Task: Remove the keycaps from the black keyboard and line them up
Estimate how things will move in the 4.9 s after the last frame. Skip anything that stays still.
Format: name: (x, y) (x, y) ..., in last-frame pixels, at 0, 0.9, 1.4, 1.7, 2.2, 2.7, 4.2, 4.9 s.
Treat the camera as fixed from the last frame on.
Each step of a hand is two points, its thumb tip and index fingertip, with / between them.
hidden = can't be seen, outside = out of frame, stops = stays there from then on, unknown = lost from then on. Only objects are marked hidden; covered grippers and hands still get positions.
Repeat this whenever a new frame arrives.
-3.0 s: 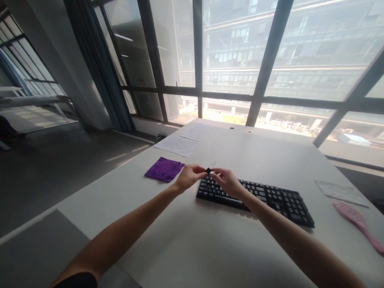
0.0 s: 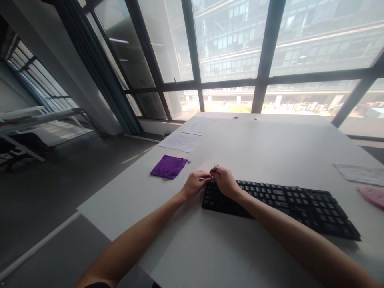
black keycap: hidden (212, 174) (210, 171) (206, 152) (212, 145) stops
left hand: (213, 179)/(214, 177) (212, 176)/(212, 170) (210, 173)/(210, 170) (206, 153)/(207, 151) (211, 146)/(211, 142) (210, 147)/(209, 142) (215, 177)/(219, 178) (215, 178)/(220, 179)
right hand: (213, 172)/(211, 178) (216, 166)/(214, 170) (217, 165)/(216, 169) (217, 165)/(214, 168) (216, 166)/(214, 169) (216, 166)/(214, 169) (219, 169)/(219, 175) (221, 169)/(221, 174)

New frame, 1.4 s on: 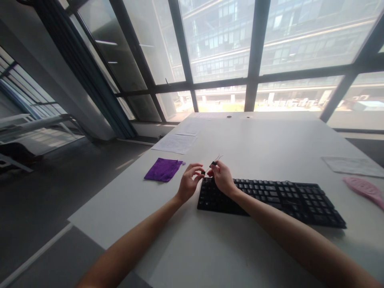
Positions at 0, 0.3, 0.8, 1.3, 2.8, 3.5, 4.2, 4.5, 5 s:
black keycap: (203, 173) (200, 153) (206, 146) stops
left hand: (204, 174)/(205, 171) (201, 154)/(202, 152) (206, 147)/(205, 143) (205, 147)/(204, 142) (210, 178)/(214, 179) (210, 179)/(215, 179) (216, 182)/(215, 182) (216, 179)/(216, 179) (216, 178)/(214, 173)
right hand: (211, 165)/(210, 170) (211, 166)/(209, 169) (210, 167)/(208, 169) (210, 166)/(208, 170) (214, 170)/(214, 175) (215, 169)/(216, 175) (215, 173)/(214, 178) (217, 170)/(216, 175) (218, 166)/(216, 170)

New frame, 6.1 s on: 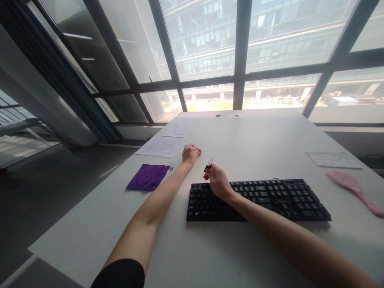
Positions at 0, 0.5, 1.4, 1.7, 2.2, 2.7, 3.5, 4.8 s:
wire keycap puller: (208, 168) (207, 168) (207, 169) (207, 169) (207, 168) (213, 165) (205, 176) (212, 169)
left hand: (200, 153)/(200, 151) (199, 150)/(199, 148) (197, 149)/(198, 147) (197, 149)/(198, 148) (197, 149)/(198, 147) (203, 162)/(207, 160) (201, 182)/(206, 183) (209, 181)/(209, 177)

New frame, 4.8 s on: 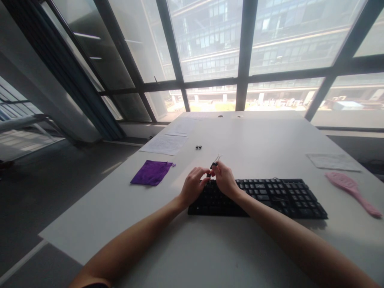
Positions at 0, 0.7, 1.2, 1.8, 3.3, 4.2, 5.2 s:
black keycap: (209, 174) (204, 152) (203, 147) stops
black keycap: hidden hidden hidden hidden hidden (213, 175) (207, 147)
left hand: (210, 177)/(211, 174) (204, 153)/(204, 152) (203, 148)/(204, 148) (202, 153)/(206, 151) (215, 181)/(214, 182) (212, 179)/(217, 176) (206, 149)/(207, 148)
right hand: (214, 166)/(213, 171) (216, 164)/(214, 169) (215, 164)/(214, 169) (218, 162)/(216, 167) (215, 172)/(216, 179) (218, 167)/(217, 173) (219, 165)/(218, 170)

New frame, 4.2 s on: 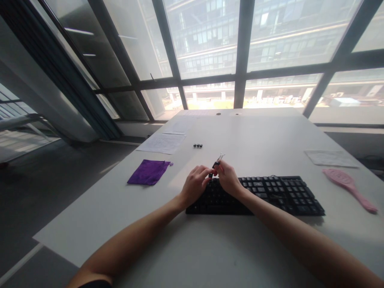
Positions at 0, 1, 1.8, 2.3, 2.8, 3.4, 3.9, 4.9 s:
black keycap: (211, 174) (204, 146) stops
left hand: (210, 178)/(215, 175) (203, 148)/(205, 147) (203, 157)/(206, 157) (207, 173)/(212, 174) (209, 178)/(213, 178) (217, 180)/(215, 181) (218, 180)/(215, 180) (216, 177)/(218, 176)
right hand: (216, 165)/(215, 172) (217, 164)/(216, 169) (218, 164)/(216, 169) (217, 167)/(217, 172) (215, 171)/(216, 177) (215, 173)/(217, 179) (217, 172)/(217, 178) (220, 165)/(220, 171)

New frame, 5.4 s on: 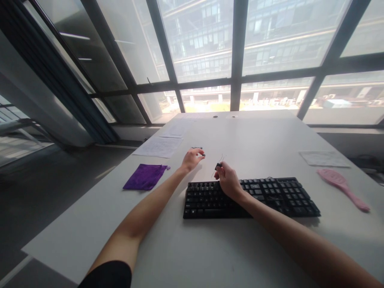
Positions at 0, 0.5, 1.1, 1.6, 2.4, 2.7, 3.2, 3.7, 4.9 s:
left hand: (204, 157)/(205, 154) (204, 151)/(205, 150) (196, 150)/(195, 146) (196, 149)/(191, 143) (196, 149)/(196, 146) (196, 150)/(194, 143) (194, 149)/(193, 144) (195, 149)/(197, 146) (194, 149)/(195, 143)

